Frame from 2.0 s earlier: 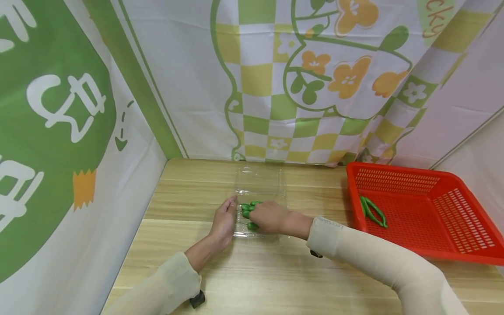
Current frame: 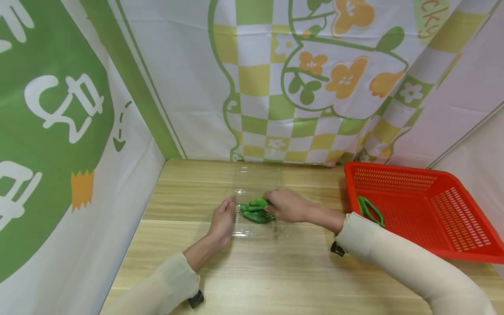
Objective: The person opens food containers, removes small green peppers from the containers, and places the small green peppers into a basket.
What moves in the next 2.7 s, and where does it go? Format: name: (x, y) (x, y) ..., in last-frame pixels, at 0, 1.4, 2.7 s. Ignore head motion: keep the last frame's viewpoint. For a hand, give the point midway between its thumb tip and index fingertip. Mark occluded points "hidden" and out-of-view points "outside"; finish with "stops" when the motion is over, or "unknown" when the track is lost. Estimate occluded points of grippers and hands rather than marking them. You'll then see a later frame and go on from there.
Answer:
light green pepper: (260, 203) (315, 181) (367, 176)
right hand: (260, 209) (311, 188) (360, 181)

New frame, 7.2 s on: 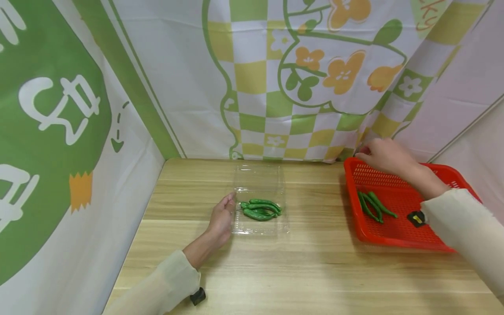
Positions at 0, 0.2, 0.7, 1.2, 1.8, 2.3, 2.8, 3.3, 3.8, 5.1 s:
curved dark green pepper: (257, 215) (257, 215) (257, 215) (257, 215) (257, 215) (257, 215) (250, 214) (248, 215) (250, 216) (269, 192)
right hand: (349, 158) (340, 161) (307, 168) (279, 184) (261, 202) (255, 213) (252, 216) (248, 216) (251, 218) (266, 197)

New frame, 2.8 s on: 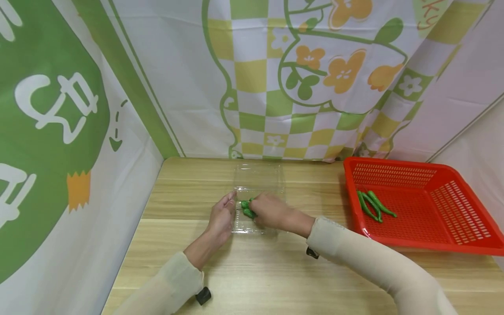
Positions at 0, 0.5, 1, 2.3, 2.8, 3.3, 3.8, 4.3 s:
curved dark green pepper: (250, 214) (248, 215) (250, 215) (269, 191) (291, 180) (319, 167) (341, 160) (358, 159)
right hand: (251, 216) (247, 216) (250, 217) (266, 196) (287, 186) (314, 172) (335, 168) (352, 167)

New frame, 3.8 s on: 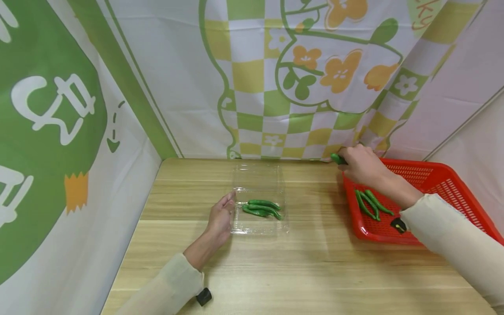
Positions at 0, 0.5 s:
curved dark green pepper: (339, 159) (355, 158)
right hand: (333, 167) (350, 166)

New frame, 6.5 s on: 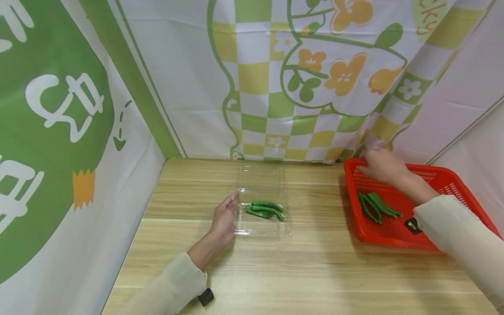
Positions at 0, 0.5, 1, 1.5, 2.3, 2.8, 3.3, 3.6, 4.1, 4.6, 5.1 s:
slender green pepper: (268, 204) (268, 204) (268, 204) (268, 204) (268, 204) (268, 204) (258, 204) stops
right hand: (349, 165) (325, 168) (310, 173) (291, 182) (268, 199) (261, 208) (260, 208) (258, 210) (255, 211) stops

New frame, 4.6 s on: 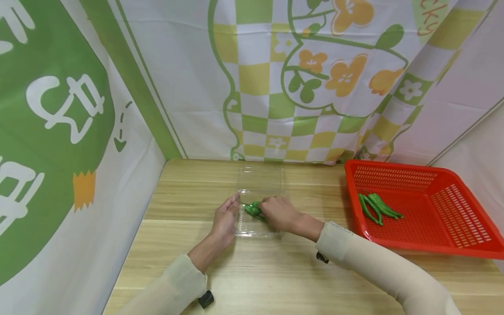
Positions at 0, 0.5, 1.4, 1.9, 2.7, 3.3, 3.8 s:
slender green pepper: (257, 205) (257, 205) (266, 200) (274, 195) (304, 182) (331, 170) (354, 164)
right hand: (254, 212) (255, 209) (262, 203) (270, 198) (296, 187) (324, 176) (347, 172)

